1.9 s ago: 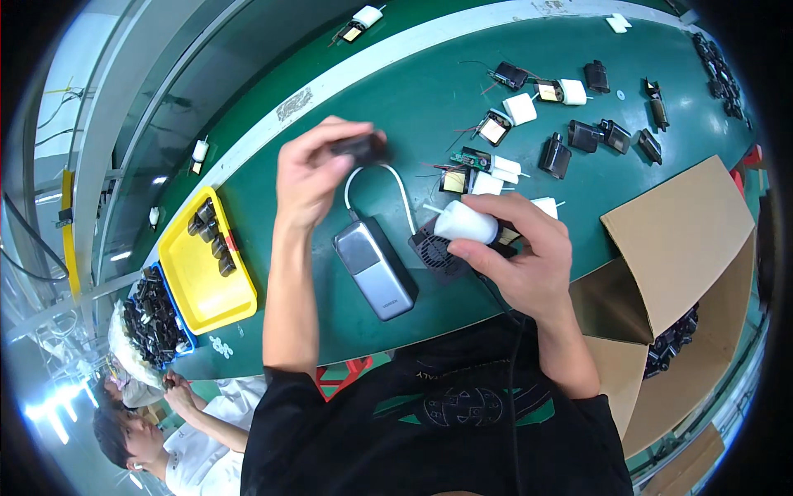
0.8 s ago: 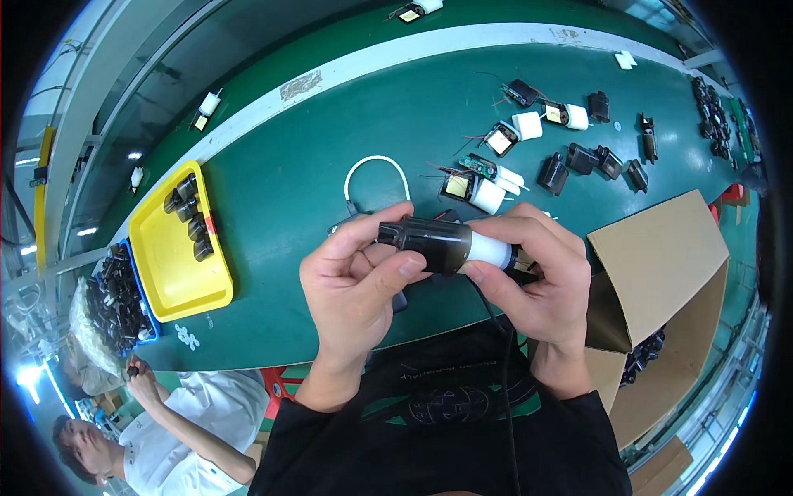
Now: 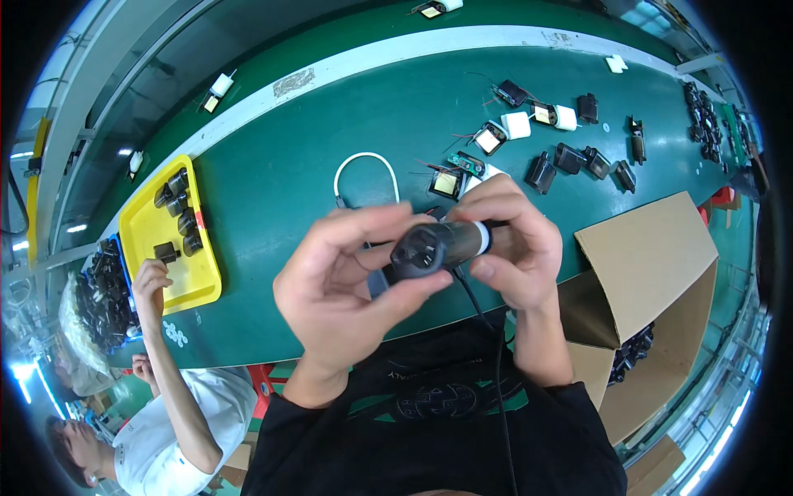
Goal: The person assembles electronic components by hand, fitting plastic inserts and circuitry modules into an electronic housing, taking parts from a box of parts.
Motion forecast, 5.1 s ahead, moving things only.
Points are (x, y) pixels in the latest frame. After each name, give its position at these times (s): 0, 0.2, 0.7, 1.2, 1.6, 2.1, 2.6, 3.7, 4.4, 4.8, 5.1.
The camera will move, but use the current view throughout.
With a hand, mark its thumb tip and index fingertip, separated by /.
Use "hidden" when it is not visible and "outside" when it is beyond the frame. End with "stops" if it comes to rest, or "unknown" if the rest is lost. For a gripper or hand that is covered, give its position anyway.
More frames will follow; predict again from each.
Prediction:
dark translucent housing: (434, 248) (472, 280) (481, 287) (435, 257) (408, 248) (389, 248) (402, 124) (464, 55) stops
white insert with circuit module: (483, 238) (485, 241) (490, 249) (494, 256) (465, 247) (438, 242) (436, 112) (472, 40) stops
dark translucent housing: (177, 205) (177, 205) (177, 205) (177, 205) (177, 205) (177, 205) (177, 205) (155, 219) (343, 163) (326, 203) (293, 216)
white insert with circuit module: (441, 6) (441, 6) (441, 6) (441, 6) (441, 6) (441, 6) (441, 6) outside (205, 312) (140, 384) (186, 301)
left hand: (443, 284)/(413, 211) (467, 314)/(457, 262) (470, 323)/(471, 275) (441, 284)/(412, 208) (402, 270)/(397, 215) (397, 270)/(391, 221) (348, 184)/(330, 144) (169, 214)/(147, 206) (306, 243)/(257, 192) (310, 228)/(310, 177) (266, 234)/(260, 186)
right hand: (461, 276)/(458, 205) (470, 276)/(464, 228) (481, 290)/(475, 246) (477, 292)/(479, 218) (447, 246)/(449, 249) (428, 237)/(431, 249) (429, 125)/(429, 127) outside (348, 238)/(331, 179) (362, 282)/(338, 232) (373, 253)/(366, 191)

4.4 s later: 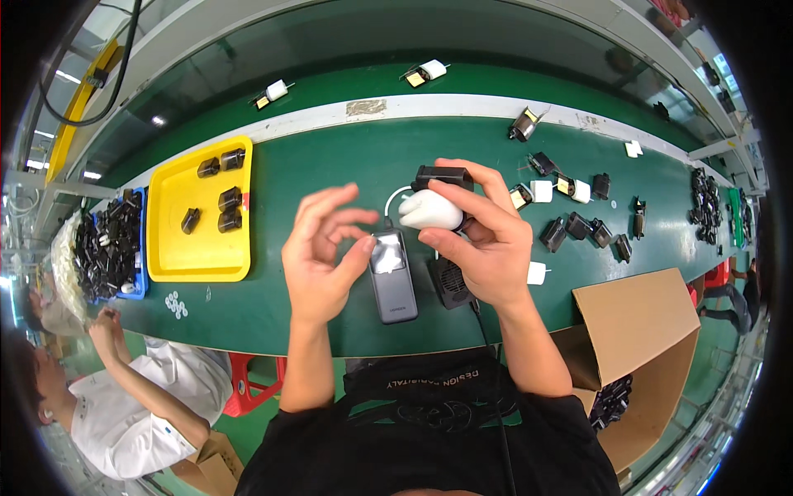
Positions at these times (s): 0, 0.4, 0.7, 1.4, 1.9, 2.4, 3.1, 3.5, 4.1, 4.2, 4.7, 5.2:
dark translucent housing: (441, 179) (407, 210) (383, 210) (418, 224) (438, 239) (506, 274) (521, 295) (516, 297) (511, 306) (512, 308) (438, 230) (418, 241)
white insert with circuit module: (434, 212) (427, 262) (452, 227) (483, 223) (490, 237) (513, 230) hidden hidden hidden hidden (499, 218) (483, 228)
left hand: (376, 238)/(349, 181) (385, 226)/(394, 185) (352, 217)/(357, 177) (411, 243)/(404, 191) (438, 256)/(427, 198) (491, 287)/(502, 243) (499, 299)/(517, 251) (500, 296)/(511, 256) (496, 292)/(511, 262) (497, 291)/(511, 263) (452, 241)/(434, 183) (428, 246)/(422, 205)
right hand: (421, 240)/(427, 188) (426, 277)/(425, 230) (441, 256)/(449, 206) (467, 241)/(470, 212) (460, 272)/(456, 203) (505, 275)/(495, 228) (524, 291)/(512, 241) (522, 291)/(510, 240) (512, 297)/(507, 245) (513, 303)/(507, 247) (484, 238)/(482, 200) (463, 233)/(459, 212)

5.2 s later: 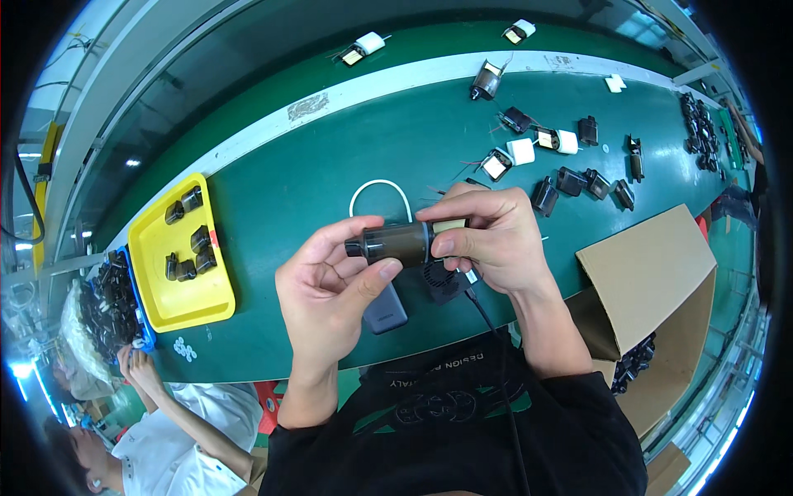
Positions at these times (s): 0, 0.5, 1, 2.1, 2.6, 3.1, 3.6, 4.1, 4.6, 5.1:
dark translucent housing: (390, 244) (387, 245) (390, 234) (465, 99) stops
white insert with circuit module: (446, 234) (427, 236) (420, 224) (478, 87) stops
dark translucent housing: (175, 212) (175, 212) (175, 212) (175, 212) (172, 203) (320, 208) (381, 239) (408, 248) (464, 283) (486, 298)
white insert with circuit module: (520, 31) (520, 31) (520, 31) (558, 40) (532, 13) (344, 213) (418, 241) (436, 247) hidden hidden
left hand: (390, 263)/(374, 216) (381, 263)/(365, 224) (381, 253)/(366, 213) (184, 240)/(179, 228) (171, 208)/(162, 193) (281, 221)/(292, 176) (366, 252)/(345, 210) (402, 274)/(367, 224) (455, 303)/(439, 264) (459, 316)/(461, 277)
right hand: (428, 239)/(419, 214) (420, 236)/(423, 233) (409, 230)/(409, 228) (560, 30)/(573, 41) (535, 13)/(529, 3) (382, 240)/(376, 193) (421, 256)/(424, 221) (418, 289)/(415, 216) (464, 280)/(445, 238) (479, 290)/(466, 249)

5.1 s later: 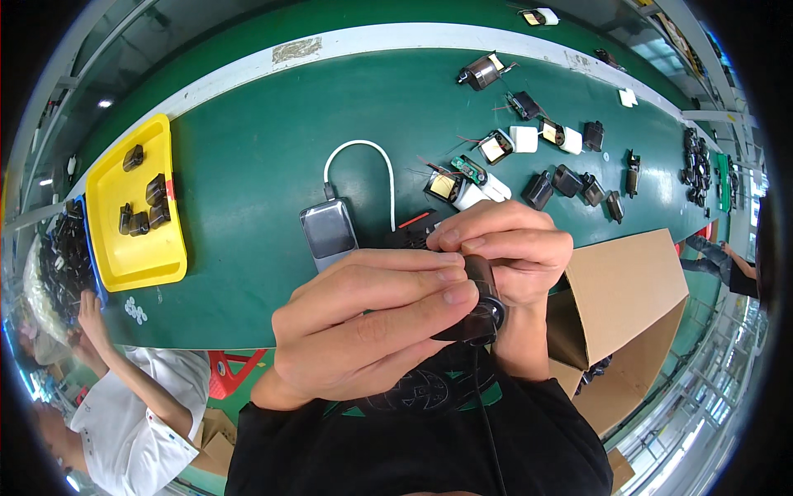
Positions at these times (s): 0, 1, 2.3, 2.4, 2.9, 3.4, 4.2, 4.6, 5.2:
dark translucent housing: (477, 304) (381, 229) (471, 106) stops
white insert with circuit module: hidden (450, 235) (495, 100) stops
dark translucent housing: (156, 190) (156, 190) (156, 190) (156, 190) (160, 187) (145, 199) (347, 202) (380, 189) (404, 203)
white insert with circuit module: (540, 17) (540, 17) (596, 35) (577, 33) (600, 33) (548, 93) (434, 270) (469, 222) (497, 226)
left hand: (446, 322)/(465, 288) (381, 248)/(364, 184) (215, 217)/(211, 202) (189, 232)/(185, 222) (155, 202)/(149, 179) (160, 211)/(144, 184) (312, 198)/(331, 151) (360, 193)/(356, 139) (403, 232)/(375, 155)
right hand: (470, 293)/(464, 244) (427, 236)/(427, 230) (571, 37)/(581, 50) (588, 34)/(596, 34) (597, 20)/(598, 24) (554, 91)/(552, 67) (419, 262)/(428, 222) (435, 230)/(453, 191) (435, 249)/(464, 196)

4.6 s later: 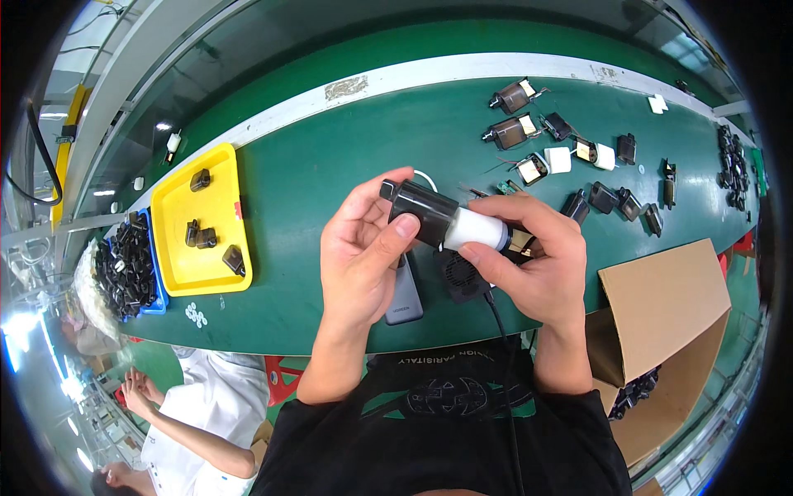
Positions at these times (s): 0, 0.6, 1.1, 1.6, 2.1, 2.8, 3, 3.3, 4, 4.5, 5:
dark translucent housing: (420, 211) (439, 221) (454, 231) (496, 272) (493, 293) (455, 265) (430, 234) (417, 245) (406, 246) (410, 185) (410, 132)
white insert with circuit module: (486, 233) (503, 235) (508, 243) (515, 236) (514, 255) (514, 257) (489, 235) (470, 242) (452, 240) (445, 165) (434, 122)
left hand: (403, 215)/(400, 169) (438, 247)/(413, 182) (457, 265)/(429, 195) (476, 295)/(482, 249) (468, 311)/(475, 262) (457, 296)/(434, 223) (430, 257)/(411, 200) (414, 260)/(405, 216) (406, 267)/(393, 222) (348, 236)/(334, 194) (241, 255)/(226, 257)
right hand: (469, 246)/(481, 210) (468, 263)/(491, 214) (471, 279)/(494, 202) (489, 259)/(493, 224) (498, 284)/(489, 235) (483, 290)/(493, 213) (478, 249)/(476, 211) (454, 242)/(454, 228) (430, 247)/(440, 235) (427, 175)/(428, 168) (362, 72)/(372, 49)

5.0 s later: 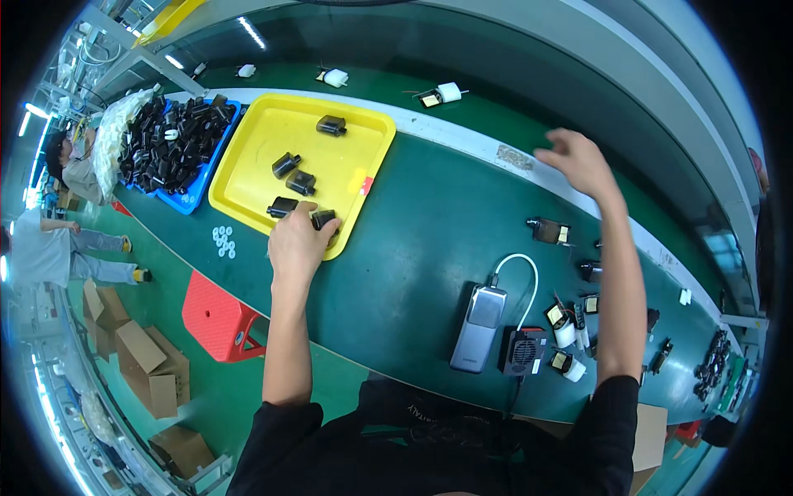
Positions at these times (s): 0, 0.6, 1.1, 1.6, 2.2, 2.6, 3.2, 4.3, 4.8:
dark translucent housing: (323, 221) (339, 224) (464, 249) (524, 286) (538, 301) (540, 298) (547, 311) (573, 363) (573, 370)
white insert with circuit module: (442, 94) (452, 84) (554, 271) (576, 320) (580, 328) (585, 331) (588, 336) (571, 327) (571, 337)
left hand: (331, 221)/(310, 210) (357, 241)/(330, 191) (453, 261)/(459, 210) (521, 294)/(524, 253) (541, 319)/(538, 275) (539, 304)/(539, 269) (546, 324)/(546, 283) (559, 373)/(594, 344) (559, 372)/(591, 351)
right hand: (539, 158)/(550, 143) (458, 89)/(471, 77) (551, 284)/(535, 254) (552, 325)/(568, 303) (554, 331)/(569, 312) (567, 337)/(576, 316) (560, 334)/(579, 320) (563, 344)/(577, 320) (570, 365)/(577, 332)

